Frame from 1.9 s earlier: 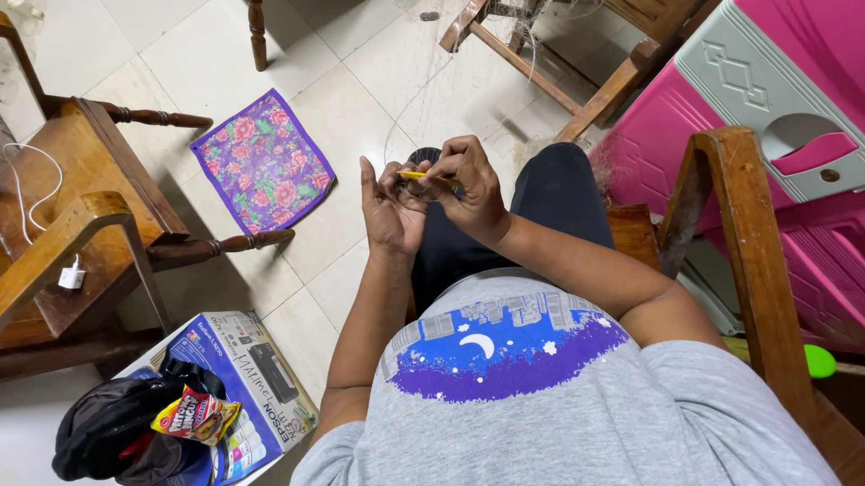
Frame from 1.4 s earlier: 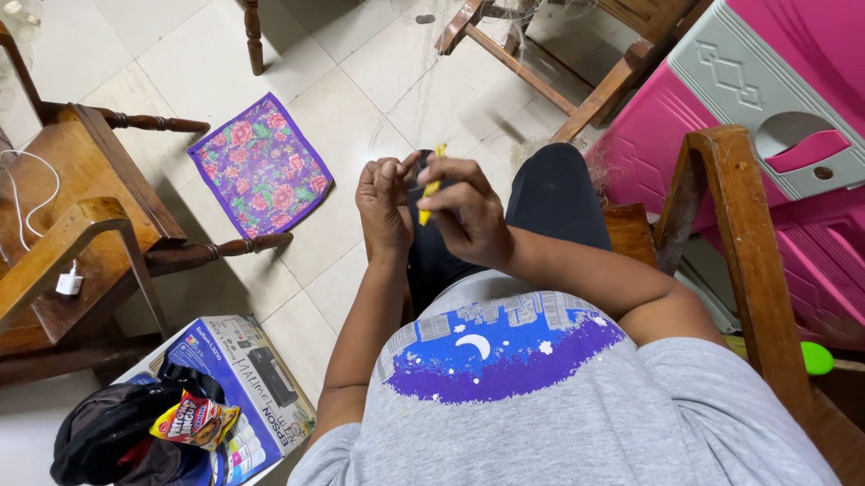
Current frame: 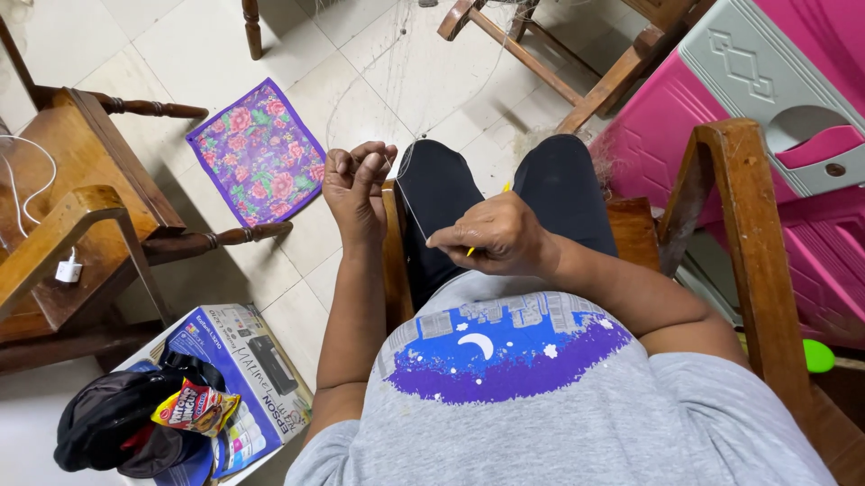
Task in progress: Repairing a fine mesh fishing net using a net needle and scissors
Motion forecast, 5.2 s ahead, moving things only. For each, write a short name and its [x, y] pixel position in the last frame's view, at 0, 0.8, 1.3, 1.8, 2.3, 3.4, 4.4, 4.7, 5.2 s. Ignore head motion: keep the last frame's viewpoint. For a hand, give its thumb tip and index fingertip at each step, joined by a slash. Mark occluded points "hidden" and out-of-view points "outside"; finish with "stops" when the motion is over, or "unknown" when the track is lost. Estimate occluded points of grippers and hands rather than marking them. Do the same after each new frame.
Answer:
yellow net needle: [481, 235] [476, 209] [454, 244] [459, 141] [444, 153] [430, 172] [491, 138] [477, 140] [467, 149]
fine mesh fishing net: [395, 124] [382, 120] [380, 126] [388, 128] [394, 130] [396, 111] [398, 110] [400, 106] [411, 105]
left hand: [372, 156]/[344, 167] [351, 150]/[334, 167] [379, 180]/[339, 174] [388, 194]/[352, 180] [334, 187]/[366, 174] [393, 160]/[369, 164] [397, 149]/[355, 162] [410, 137]/[374, 158] [396, 130]/[373, 160]
right hand: [440, 243]/[429, 247] [440, 220]/[428, 218] [421, 273]/[387, 251] [405, 146]/[409, 148] [409, 169]/[412, 169] [437, 191]/[440, 189] [466, 149]/[457, 161] [443, 145]/[433, 153] [446, 139]/[447, 132]

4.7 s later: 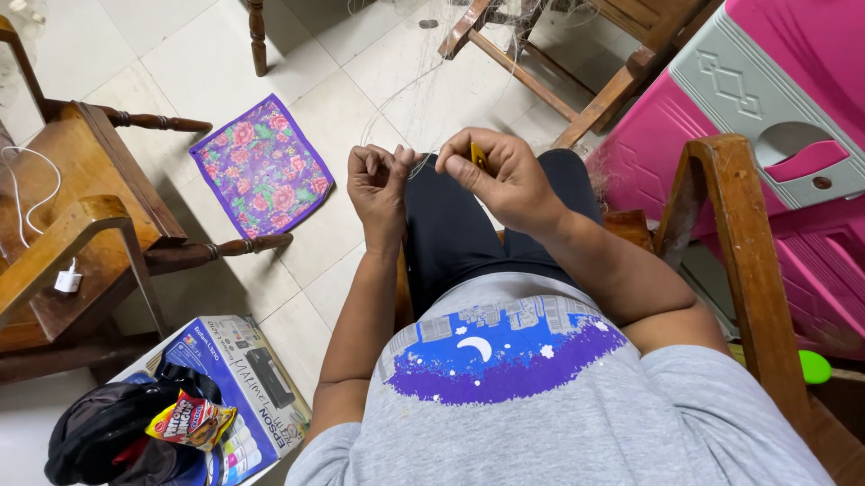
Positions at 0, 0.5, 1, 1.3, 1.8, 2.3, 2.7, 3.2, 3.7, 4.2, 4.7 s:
yellow net needle: [477, 154] [468, 163] [469, 157] [463, 162] [437, 177] [501, 214] [457, 185] [449, 192] [558, 192] [522, 210] [487, 228]
fine mesh fishing net: [403, 121] [415, 120] [418, 121] [418, 121] [422, 115] [411, 120] [423, 121] [436, 113] [397, 98] [362, 90] [299, 87]
left hand: [412, 151]/[377, 172] [399, 145]/[376, 173] [407, 152]/[386, 179] [409, 150]/[387, 176] [414, 141]/[390, 171] [380, 143]/[367, 163] [414, 141]/[386, 149] [422, 131]/[420, 152] [343, 121]/[350, 136] [302, 127]/[316, 137] [237, 131]/[253, 148]
right hand: [444, 158]/[435, 167] [448, 154]/[448, 146] [445, 144]/[459, 152] [442, 154]/[457, 162] [430, 196]/[430, 189] [495, 185]/[483, 185] [435, 182]/[423, 174] [433, 183]/[432, 187] [592, 179]/[541, 155] [522, 176]/[499, 150] [438, 228]/[431, 231]

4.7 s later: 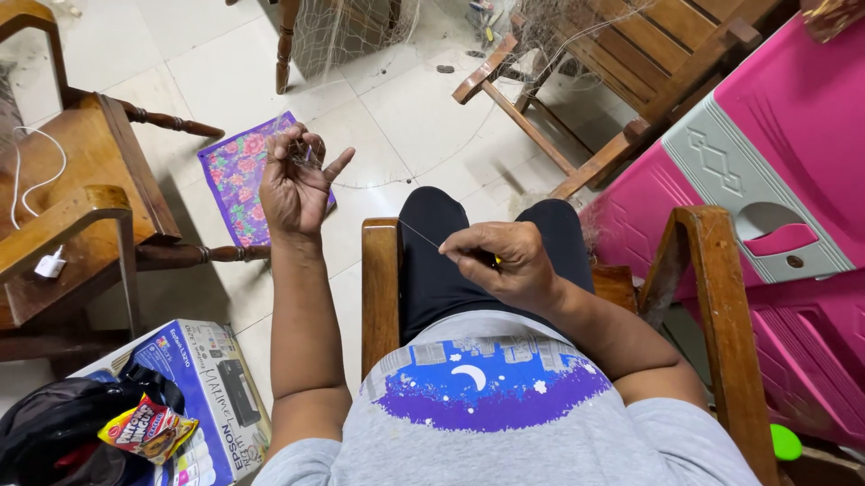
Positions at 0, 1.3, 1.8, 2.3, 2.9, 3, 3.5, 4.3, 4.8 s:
yellow net needle: [496, 258] [437, 256] [453, 247] [444, 248] [384, 234] [348, 221] [254, 197] [200, 231] [178, 249]
black-handled scissors: hidden hidden [620, 330] [620, 330] [604, 337] [605, 335] [603, 327] [572, 249] [390, 183]
fine mesh fishing net: [338, 108] [555, 19] stops
left hand: [267, 139]/[280, 157] [457, 299]/[457, 225] [449, 256]/[451, 253] [444, 249]/[447, 252] [377, 224]/[389, 223] [339, 208]/[352, 211] [237, 188]/[252, 185] [176, 234]/[186, 226] [143, 257]/[146, 250]
right hand: [450, 253]/[443, 254] [429, 226]/[429, 250] [446, 246]/[454, 221] [656, 280]/[650, 268] [599, 348]/[620, 343] [597, 348]/[621, 339] [609, 350]/[619, 345] [573, 283]/[584, 286] [415, 219]/[427, 226]

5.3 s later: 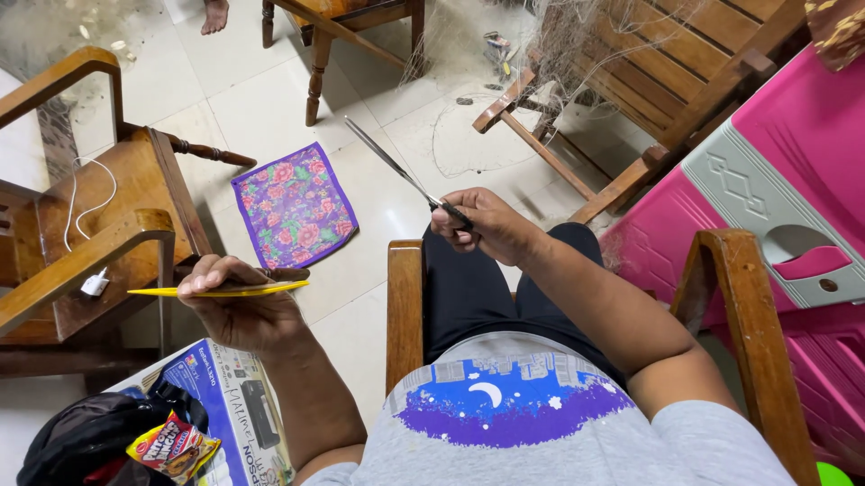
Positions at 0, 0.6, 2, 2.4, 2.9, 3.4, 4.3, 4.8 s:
yellow net needle: [219, 290] [227, 289] [412, 187] [425, 232] [426, 237] [429, 241] [326, 290] [318, 300]
black-handled scissors: [409, 177] [406, 173] [417, 178] [410, 194] [447, 180] [486, 196] [430, 231] [442, 212]
left hand: [187, 303]/[185, 294] [197, 298]/[196, 291] [433, 167]/[423, 187] [438, 201]/[419, 216] [453, 231]/[418, 225] [452, 240]/[418, 228] [331, 279]/[309, 282] [341, 275]/[311, 293]
right hand: [432, 214]/[444, 227] [430, 210]/[448, 224] [445, 220]/[465, 218] [438, 230]/[442, 235] [463, 211]/[459, 232] [524, 225]/[499, 256] [450, 265]/[460, 273] [461, 248]/[473, 254]

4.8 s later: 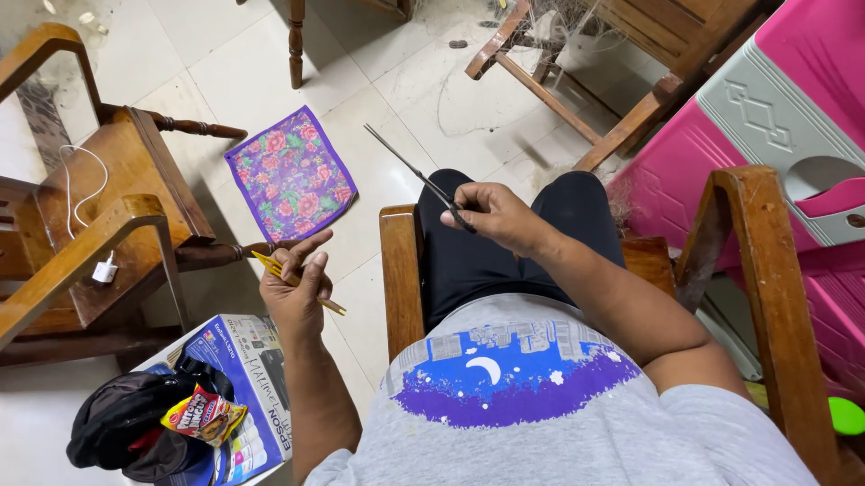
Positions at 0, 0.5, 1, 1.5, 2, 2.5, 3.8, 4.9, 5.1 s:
yellow net needle: [299, 282] [300, 286] [301, 287] [308, 287] [372, 262] [499, 229] outside stops
black-handled scissors: [422, 178] [417, 171] [414, 170] [413, 174] [591, 217] [645, 317] [697, 305] stops
fine mesh fishing net: [557, 20] [557, 20] [557, 20] [557, 20] [557, 20] [557, 20] [592, 34] [543, 149] [523, 163]
left hand: [320, 254]/[291, 276] [326, 254]/[295, 283] [327, 255]/[297, 283] [322, 256]/[297, 281] [371, 237]/[350, 256] [474, 203]/[467, 223] [580, 93]/[524, 73] [469, 152]/[473, 162] [448, 166]/[455, 174]
right hand: [443, 216]/[457, 221] [440, 210]/[456, 217] [438, 209]/[455, 214] [443, 206]/[464, 211] [577, 230]/[589, 223] [646, 337]/[649, 342] [832, 275]/[853, 246] [609, 182]/[543, 192] [596, 168]/[555, 155]

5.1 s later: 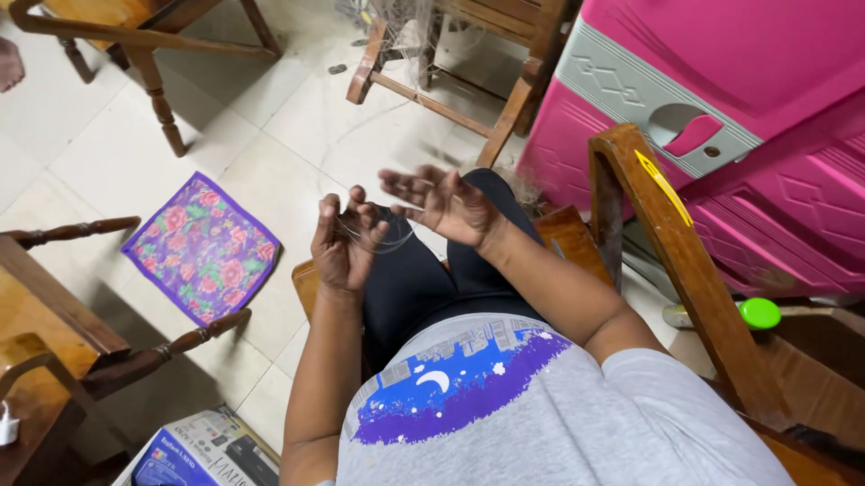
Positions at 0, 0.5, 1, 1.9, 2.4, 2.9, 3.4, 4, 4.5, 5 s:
black-handled scissors: [587, 267] [587, 267] [587, 267] [587, 267] [587, 267] [590, 269] [574, 217] [478, 129] [475, 112] [482, 107]
fine mesh fishing net: [378, 189] [445, 164] [470, 179] [480, 155] [465, 143] [460, 136] [430, 130] [419, 133] [419, 129] [425, 122]
left hand: [324, 204]/[332, 211] [334, 201]/[333, 191] [338, 212]/[369, 170] [374, 194]/[492, 149] [358, 189]/[476, 136] [362, 190]/[473, 135] [340, 190]/[442, 119] stops
right hand: [455, 171]/[413, 168] [569, 167]/[561, 182] [577, 185]/[572, 191] [546, 195]/[536, 189] [579, 296]/[587, 281] [602, 291]/[607, 288] [597, 247]/[600, 241] [583, 167]/[620, 178] [569, 148]/[621, 143] [557, 143]/[612, 136]

